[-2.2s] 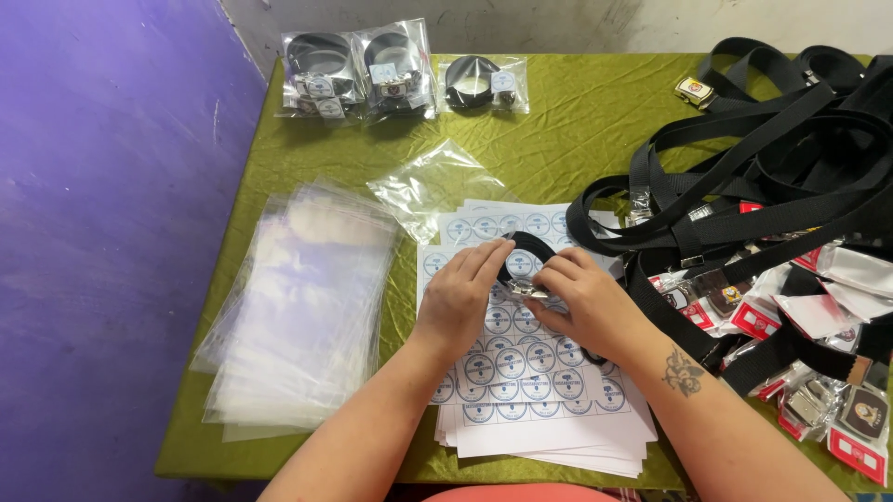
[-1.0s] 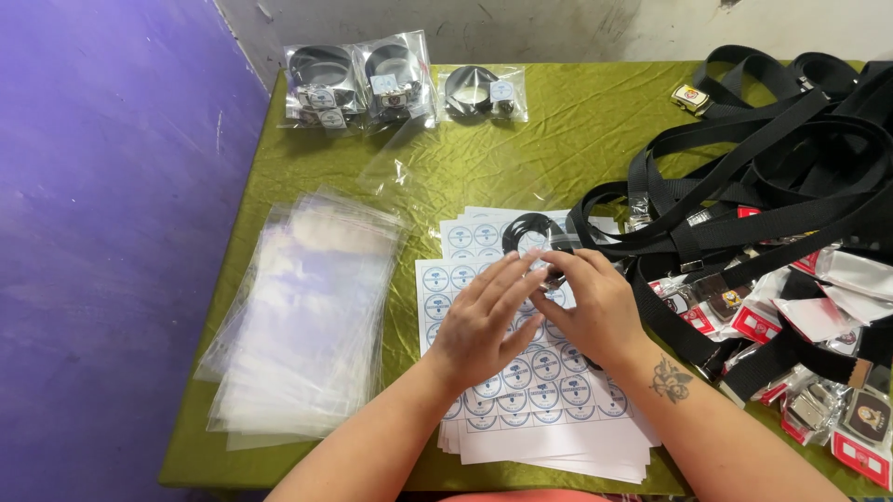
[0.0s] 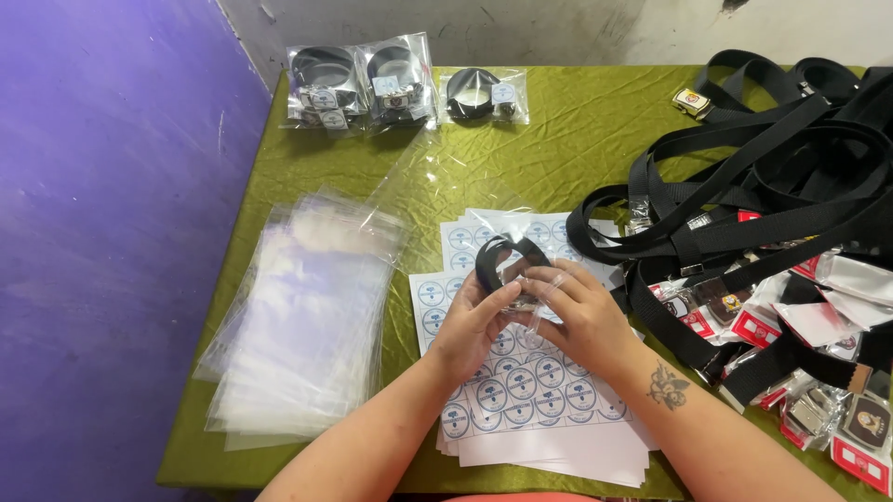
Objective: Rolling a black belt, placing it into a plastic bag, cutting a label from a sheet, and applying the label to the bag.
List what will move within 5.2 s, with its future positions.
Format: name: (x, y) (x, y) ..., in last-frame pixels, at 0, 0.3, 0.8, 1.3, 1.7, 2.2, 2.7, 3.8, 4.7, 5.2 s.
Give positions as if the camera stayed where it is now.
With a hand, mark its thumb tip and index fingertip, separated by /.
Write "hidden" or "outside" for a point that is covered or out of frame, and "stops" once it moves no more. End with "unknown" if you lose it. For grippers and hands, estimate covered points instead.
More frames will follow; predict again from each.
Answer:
rolled black belt: (512, 271) (508, 266) (505, 261) (519, 257) (519, 261) (520, 253) (516, 256) (526, 252) (518, 260) (507, 239)
clear plastic bag: (455, 216) (458, 224) (462, 229) (486, 239) (497, 258) (508, 262) (519, 270) (572, 292) (570, 298) (558, 272)
left hand: (517, 285)/(514, 257) (508, 284)/(521, 256) (499, 278)/(524, 269) (548, 330)/(533, 274) (512, 284)/(500, 239) (527, 292)/(524, 261) (492, 270)/(493, 246) (492, 274)/(497, 245) (488, 270)/(493, 252) (477, 261)/(438, 247)
right hand: (516, 311)/(521, 283) (514, 312)/(517, 279) (519, 317)/(512, 271) (527, 308)/(527, 277) (515, 309)/(523, 285) (522, 303)/(523, 279) (521, 301)/(516, 277) (522, 300)/(524, 270) (520, 309)/(517, 281) (520, 281)/(516, 260)

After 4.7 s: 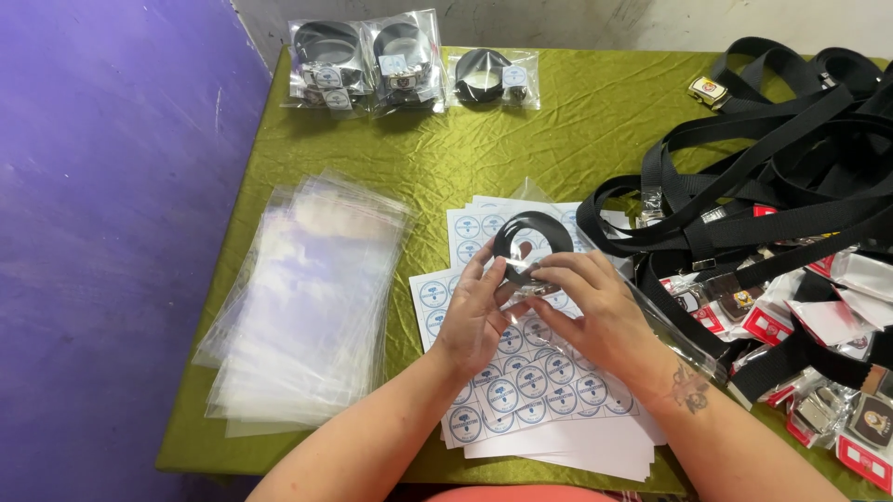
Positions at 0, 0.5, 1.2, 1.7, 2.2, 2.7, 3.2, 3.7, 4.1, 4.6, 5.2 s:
rolled black belt: (532, 250) (521, 228) (495, 196) stops
clear plastic bag: (583, 290) (571, 263) (539, 229) (546, 215) stops
black-handled scissors: hidden (609, 338) (609, 338) (609, 338) (610, 329) (624, 341) (700, 270) (669, 233) (682, 234) (587, 282) (527, 300)
strip of blue round labels: hidden hidden hidden hidden hidden (546, 344) (545, 311) (537, 275) (547, 260) (466, 251) (474, 273)
left hand: (500, 260)/(504, 241) (489, 250)/(447, 234) (503, 281)/(478, 243) (496, 277)/(474, 233) (526, 389)/(508, 289) (528, 367)/(521, 323) (517, 310)/(522, 304) (508, 276)/(512, 271) (482, 286)/(491, 217) (495, 260)/(505, 259) (504, 278)/(510, 280)
right hand: (532, 300)/(530, 272) (532, 272)/(529, 250) (539, 242)/(517, 229) (659, 201)/(640, 192) (607, 351)/(632, 353) (642, 367)/(652, 354) (654, 290)/(671, 275) (611, 260)/(621, 243) (611, 261)/(627, 248) (540, 305)/(556, 292) (537, 355)/(506, 337)

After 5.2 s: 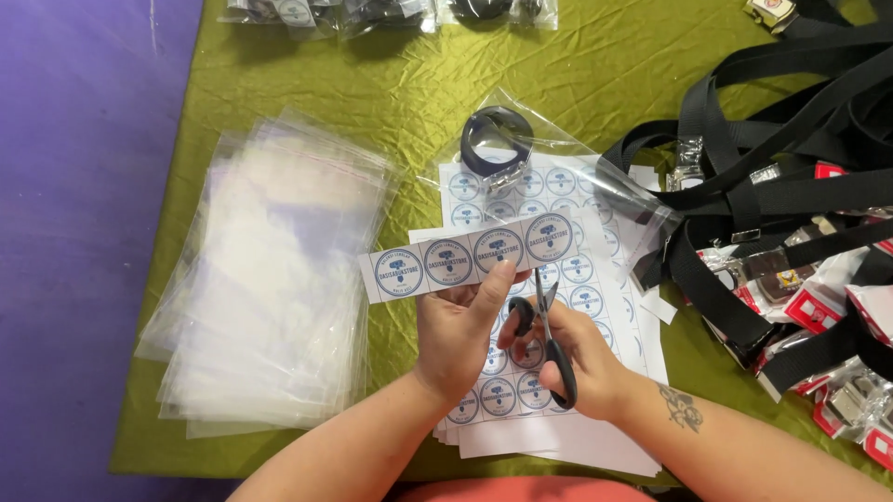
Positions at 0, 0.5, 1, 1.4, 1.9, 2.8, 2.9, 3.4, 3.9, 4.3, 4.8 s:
strip of blue round labels: (470, 258) (484, 268) (487, 269) (487, 270) (484, 274) (480, 277) (476, 281) stops
left hand: (507, 267)/(515, 267) (519, 291)/(523, 280) (525, 295)/(530, 284) (525, 303)/(521, 274) (521, 300)/(524, 292) (516, 298)/(501, 266) (516, 297)/(497, 276) (512, 280)/(503, 292) (514, 281)/(502, 297) (520, 285)/(507, 310) (521, 287)/(506, 308)
right hand: (548, 373)/(506, 332) (536, 371)/(512, 329) (537, 365)/(515, 330) (538, 365)/(517, 332) (535, 365)/(512, 335) (520, 350)/(517, 341) (520, 353)/(519, 346) (521, 357)/(520, 355) (522, 356)/(524, 355) (525, 354)/(525, 356) (527, 350)/(528, 355)

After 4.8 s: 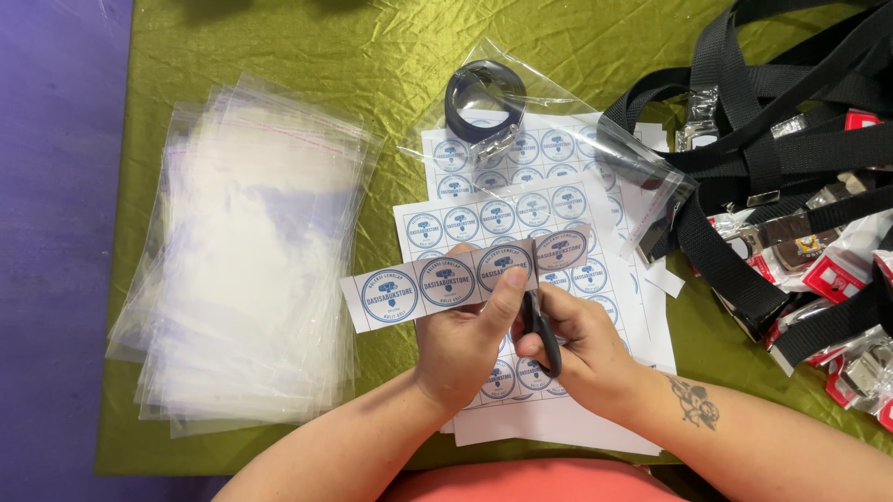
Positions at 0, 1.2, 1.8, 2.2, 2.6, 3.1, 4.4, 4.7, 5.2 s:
black-handled scissors: (534, 301) (531, 291) (568, 326) (561, 324) stops
strip of blue round labels: (467, 276) (410, 245) (429, 222) (431, 231) (441, 236) (489, 272) (496, 258) stops
single blue round label: hidden (539, 272) (539, 272) (539, 272) (540, 279) (574, 285) (738, 249) (661, 232) (526, 175)
left hand: (514, 274)/(498, 297) (477, 236)/(497, 230) (488, 231)/(495, 242) (495, 234)/(507, 259) (498, 240)/(512, 265) (521, 254)/(569, 338) (545, 273)/(544, 285) (574, 307)/(577, 284) (576, 326)/(563, 240)
right hand: (524, 341)/(525, 341) (512, 332)/(519, 330) (605, 343)/(602, 315) (560, 297)/(556, 271) (547, 287)/(547, 266) (593, 277)/(590, 258) (740, 218)/(727, 209) (678, 235)/(655, 213) (585, 206)/(558, 169)

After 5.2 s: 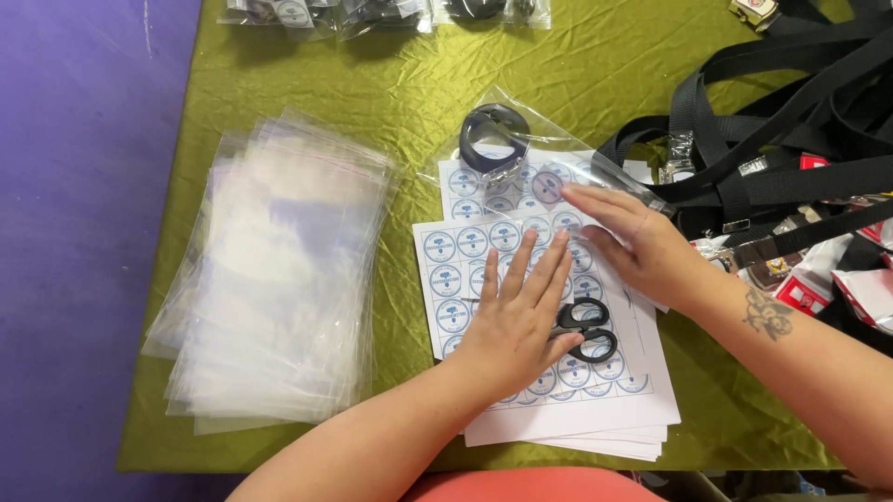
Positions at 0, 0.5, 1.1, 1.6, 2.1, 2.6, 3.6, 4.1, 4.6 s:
single blue round label: (548, 185) (496, 154) (470, 147) (465, 167) (462, 170) (501, 151) (518, 158) (513, 175) (495, 182)
left hand: (581, 336)/(569, 256) (585, 326)/(569, 266) (587, 329)/(567, 248) (586, 332)/(570, 252) (585, 334)/(573, 255) (586, 334)/(575, 255) (588, 336)/(585, 260) (585, 336)/(585, 279) (593, 340)/(585, 283)
right hand: (588, 226)/(564, 193) (537, 200)/(518, 150) (518, 186)/(489, 149) (521, 193)/(490, 171) (515, 189)/(483, 165) (544, 187)/(522, 138) (559, 197)/(540, 153) (536, 178)/(534, 156) (556, 211)/(517, 178)

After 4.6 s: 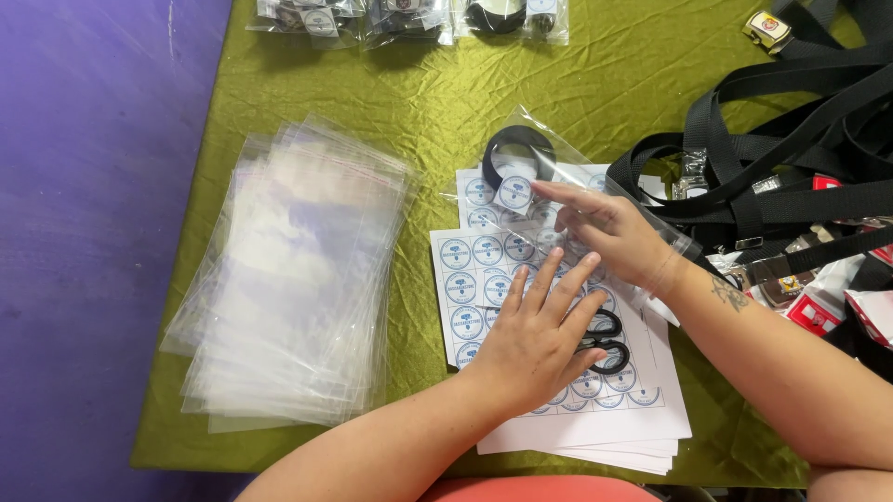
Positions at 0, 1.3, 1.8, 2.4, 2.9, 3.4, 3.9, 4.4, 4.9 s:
rolled black belt: (518, 160) (518, 160) (518, 160) (518, 160) (518, 160) (517, 185) (494, 186) (540, 253) (537, 254)
single blue round label: (515, 194) (515, 224) (504, 229) (509, 228) (509, 228) (492, 221) (462, 219) (564, 273) (561, 274)
left hand: (607, 352)/(600, 296) (610, 356)/(607, 299) (611, 361)/(613, 307) (620, 361)/(622, 301) (564, 168)/(578, 127) (528, 139)/(532, 141) (498, 132)/(495, 137) (487, 209)/(480, 211) (483, 194)/(479, 198)
right hand: (572, 224)/(535, 190) (539, 229)/(538, 226) (522, 235)/(524, 235) (672, 243)/(636, 236) (592, 339)/(557, 308) (564, 253)/(538, 250) (570, 215)/(554, 219) (613, 168)/(605, 185) (593, 203)/(589, 200)

